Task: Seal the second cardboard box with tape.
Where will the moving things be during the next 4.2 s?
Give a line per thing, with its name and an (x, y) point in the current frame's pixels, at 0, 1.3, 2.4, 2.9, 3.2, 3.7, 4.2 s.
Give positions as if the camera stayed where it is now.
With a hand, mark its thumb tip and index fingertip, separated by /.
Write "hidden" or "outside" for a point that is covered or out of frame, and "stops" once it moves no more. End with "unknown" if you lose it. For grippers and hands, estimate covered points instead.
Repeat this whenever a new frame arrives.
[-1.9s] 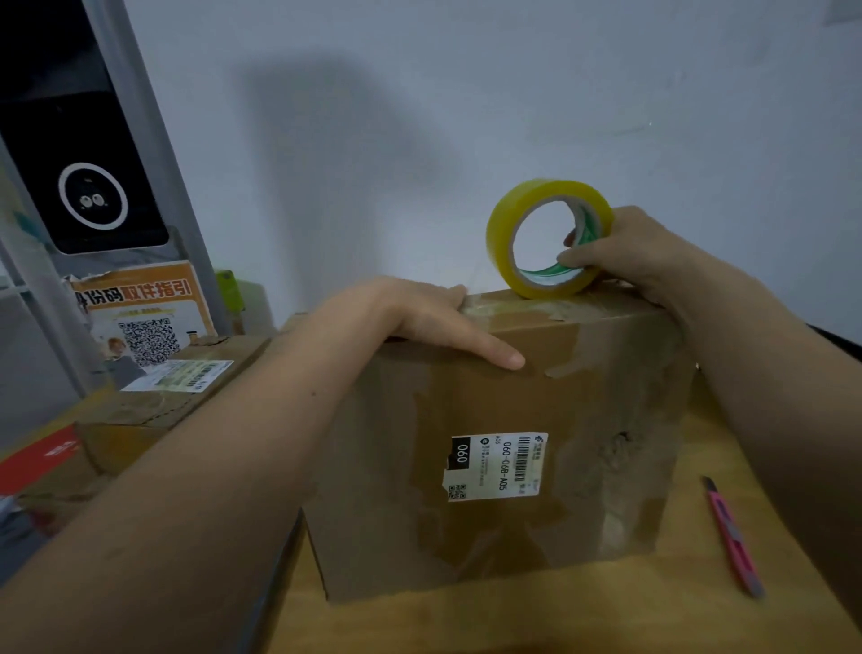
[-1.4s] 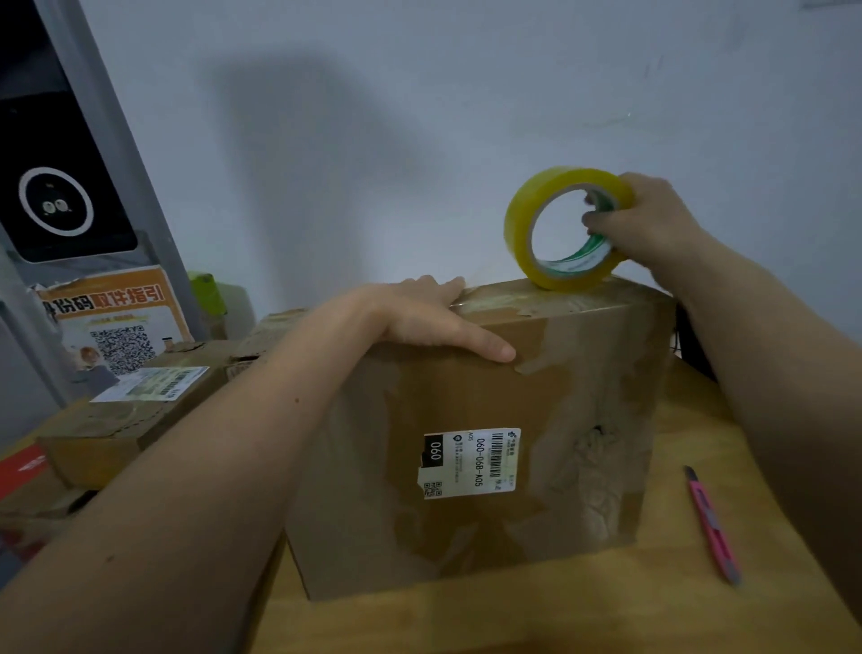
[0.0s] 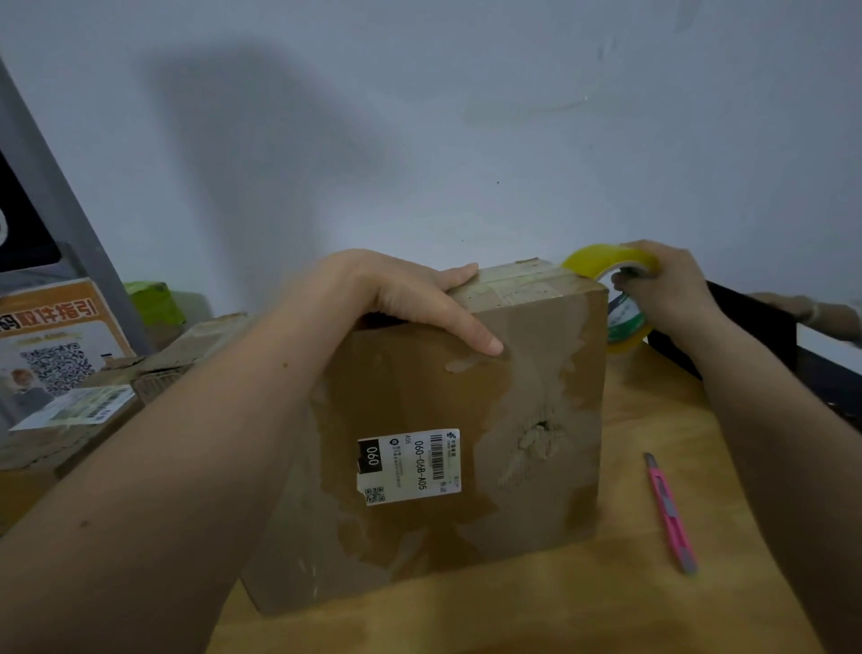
yellow packing tape roll: (613, 297) (284, 144) (380, 149) (479, 192) (513, 284) (503, 401) (524, 337)
large brown cardboard box: (424, 434) (321, 396) (343, 409) (374, 442) (411, 440) (387, 484) (389, 427)
left hand: (498, 353)/(479, 268) (299, 362)/(179, 254) (352, 351)/(267, 157) (399, 447)/(313, 197) (397, 529)/(373, 284) (323, 599)/(301, 406) (317, 531)/(317, 315)
right hand: (617, 278)/(608, 263) (302, 145)/(296, 112) (394, 139)/(421, 174) (479, 171)/(519, 230) (537, 278)/(532, 272) (536, 415)/(549, 368) (570, 348)/(577, 296)

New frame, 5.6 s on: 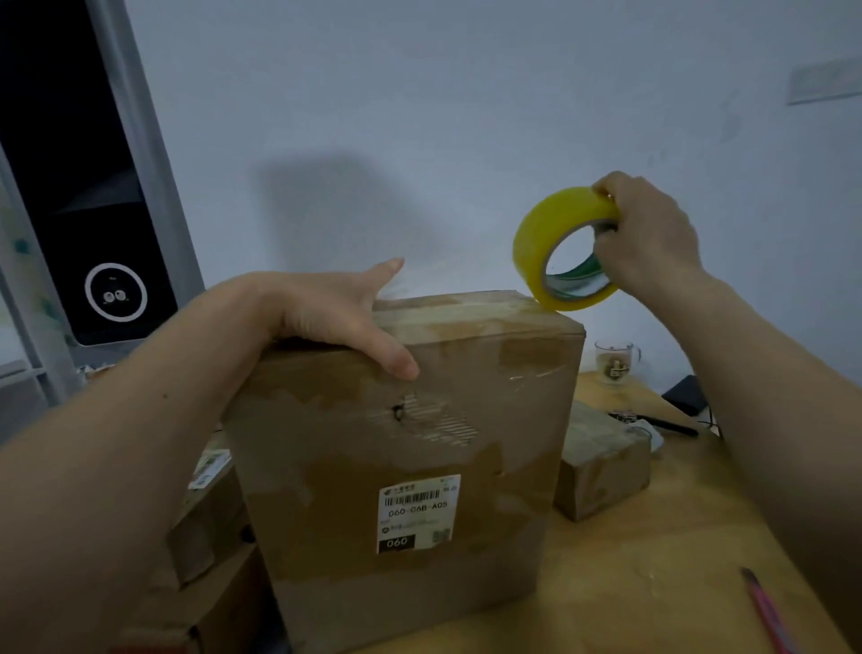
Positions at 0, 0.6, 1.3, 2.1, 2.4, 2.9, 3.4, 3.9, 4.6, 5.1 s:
yellow packing tape roll: (571, 249) (597, 331) (458, 341) (429, 337) (455, 342) (601, 528) (627, 625) (638, 635) (647, 583) (642, 571)
large brown cardboard box: (408, 465) (421, 471) (460, 542) (435, 534) (448, 528) (400, 543) (408, 554) stops
pink utility knife: (770, 616) (770, 616) (770, 616) (770, 616) (770, 616) (770, 616) (737, 600) (707, 586) outside (633, 646)
left hand: (415, 375)/(412, 260) (407, 378)/(417, 254) outside/(361, 530) (431, 437)/(431, 394) (449, 419)/(465, 397) (534, 533)/(571, 499) (549, 588)/(577, 564) outside/(594, 625) (662, 610)/(611, 589) (645, 584)/(619, 580)
right hand: (613, 216)/(597, 191) (601, 315)/(589, 306) (461, 351)/(456, 346) (448, 336)/(461, 340) (486, 356)/(533, 359) (565, 531)/(551, 516) (740, 574)/(737, 567) (734, 612)/(730, 597) outside outside/(630, 646)

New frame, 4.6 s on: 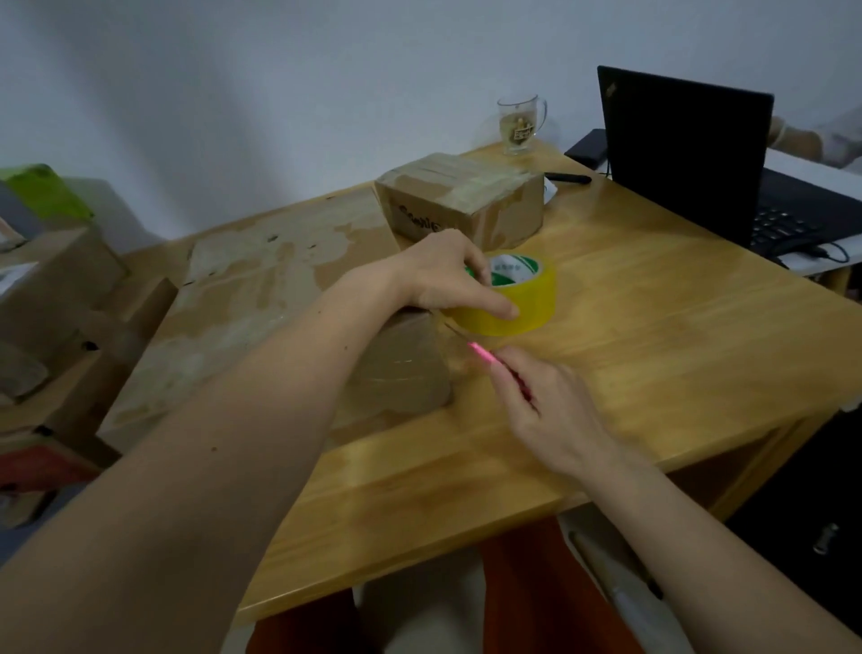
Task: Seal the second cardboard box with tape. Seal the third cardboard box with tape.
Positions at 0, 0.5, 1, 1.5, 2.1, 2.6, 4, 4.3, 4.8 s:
yellow packing tape roll: (509, 291) (504, 281) (510, 266) (491, 217) (453, 203) (103, 216) (114, 254) (104, 259) (140, 277)
large brown cardboard box: (276, 317) (276, 317) (276, 317) (276, 317) (276, 317) (283, 323) (278, 241) (247, 256) (247, 256)
pink utility knife: (501, 368) (502, 351) (490, 360) (552, 347) stops
left hand: (519, 309)/(478, 306) (507, 292)/(483, 295) (506, 280)/(485, 283) (483, 235)/(456, 241) (450, 220)/(424, 236) (111, 222)/(95, 252) (148, 275)/(130, 301) (153, 301)/(113, 310) (122, 331)/(104, 320)
right hand: (493, 362)/(483, 372) (503, 372)/(491, 344) (496, 359)/(476, 335) (442, 342)/(437, 308) (385, 308)/(414, 285) (279, 372)/(298, 321) (281, 291)/(310, 233) (202, 242)/(237, 217) (151, 313)/(132, 313)

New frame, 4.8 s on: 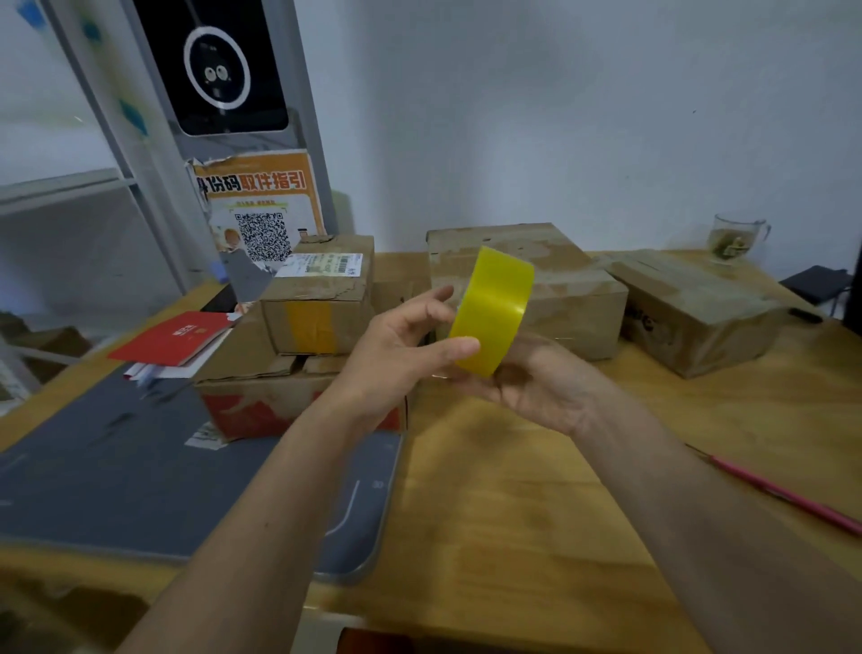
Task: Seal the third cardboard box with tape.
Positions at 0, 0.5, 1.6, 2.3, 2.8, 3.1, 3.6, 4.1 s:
yellow packing tape roll: (492, 312) (521, 336) (689, 350) (694, 428) (707, 440) (709, 445) (721, 452) (758, 474)
small cardboard box with orange tape patch and white label: (319, 294) (324, 287) (529, 329) (565, 426) (582, 435) (617, 457) (642, 484) (642, 484)
left hand: (488, 355)/(470, 340) (406, 305)/(341, 253) (486, 318)/(517, 354) (587, 421)/(519, 395) (542, 419)/(532, 401) (591, 427)/(558, 374) (641, 465)/(627, 394) (666, 473)/(661, 446)
right hand: (471, 338)/(449, 331) (480, 334)/(468, 328) (642, 327)/(623, 323) (648, 413)/(627, 415) (655, 426)/(636, 426) (658, 433)/(640, 433) (666, 444)/(643, 441) (699, 454)/(663, 442)

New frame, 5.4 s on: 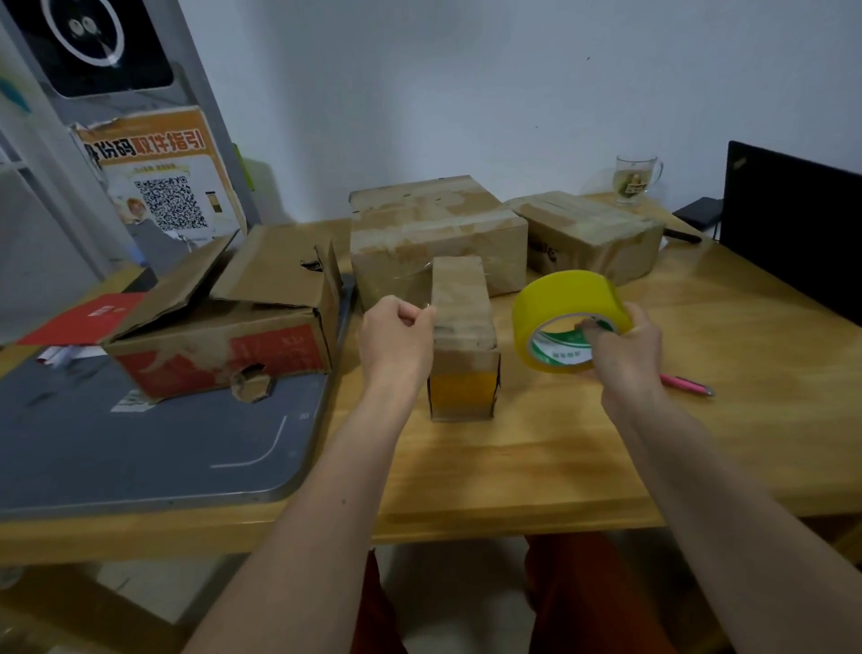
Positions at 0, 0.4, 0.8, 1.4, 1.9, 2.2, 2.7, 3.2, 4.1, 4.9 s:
yellow packing tape roll: (570, 321) (552, 345) (546, 346) (544, 353) (541, 353) (543, 350) (525, 333) (470, 311) (524, 312) (569, 345)
small cardboard box with orange tape patch and white label: (463, 337) (463, 337) (463, 337) (463, 337) (463, 337) (463, 337) (448, 316) (475, 367) (461, 354) (478, 346)
left hand: (425, 303)/(425, 321) (419, 309)/(413, 324) (416, 314)/(409, 338) (416, 334)/(410, 316) (452, 306)/(423, 280) (492, 352)/(498, 301) (473, 340)/(394, 315) (442, 360)/(413, 325) (459, 366)/(430, 312) (512, 383)/(456, 302)
right hand: (582, 323)/(588, 314) (562, 346)/(566, 330) (553, 351)/(556, 337) (554, 358)/(557, 344) (554, 356)/(558, 346) (553, 357)/(558, 343) (545, 332)/(548, 319) (483, 316)/(495, 305) (515, 319)/(532, 312) (570, 349)/(575, 335)

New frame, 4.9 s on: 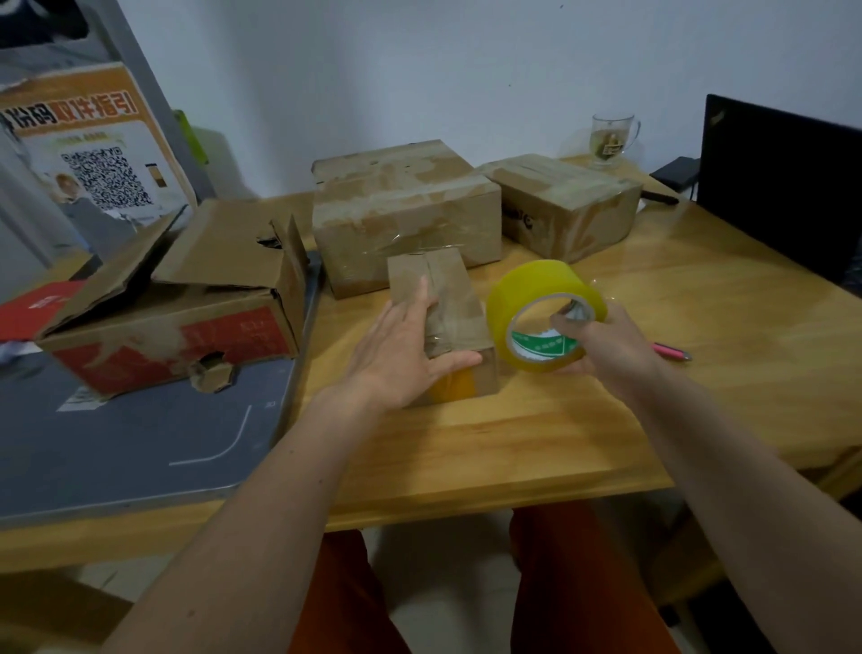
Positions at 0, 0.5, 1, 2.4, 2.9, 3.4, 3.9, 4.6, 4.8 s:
yellow packing tape roll: (545, 316) (542, 321) (538, 320) (513, 252) (511, 257) (550, 282) (531, 294) (480, 293) (515, 290)
small cardboard box with orange tape patch and white label: (442, 324) (436, 320) (437, 323) (451, 321) (453, 323) (451, 319) (443, 319) (428, 333) (444, 341)
left hand: (485, 359)/(426, 276) (471, 347)/(469, 288) (480, 363)/(401, 298) (479, 337)/(440, 294) (500, 341)/(482, 267) (496, 338)/(485, 265) (509, 348)/(473, 285) (537, 388)/(446, 331) (527, 401)/(449, 309)
right hand: (546, 320)/(552, 305) (538, 331)/(545, 316) (536, 334)/(544, 319) (520, 246)/(514, 238) (516, 262)/(510, 246) (551, 287)/(546, 282) (527, 308)/(524, 292) (474, 291)/(480, 294) (505, 299)/(503, 293)

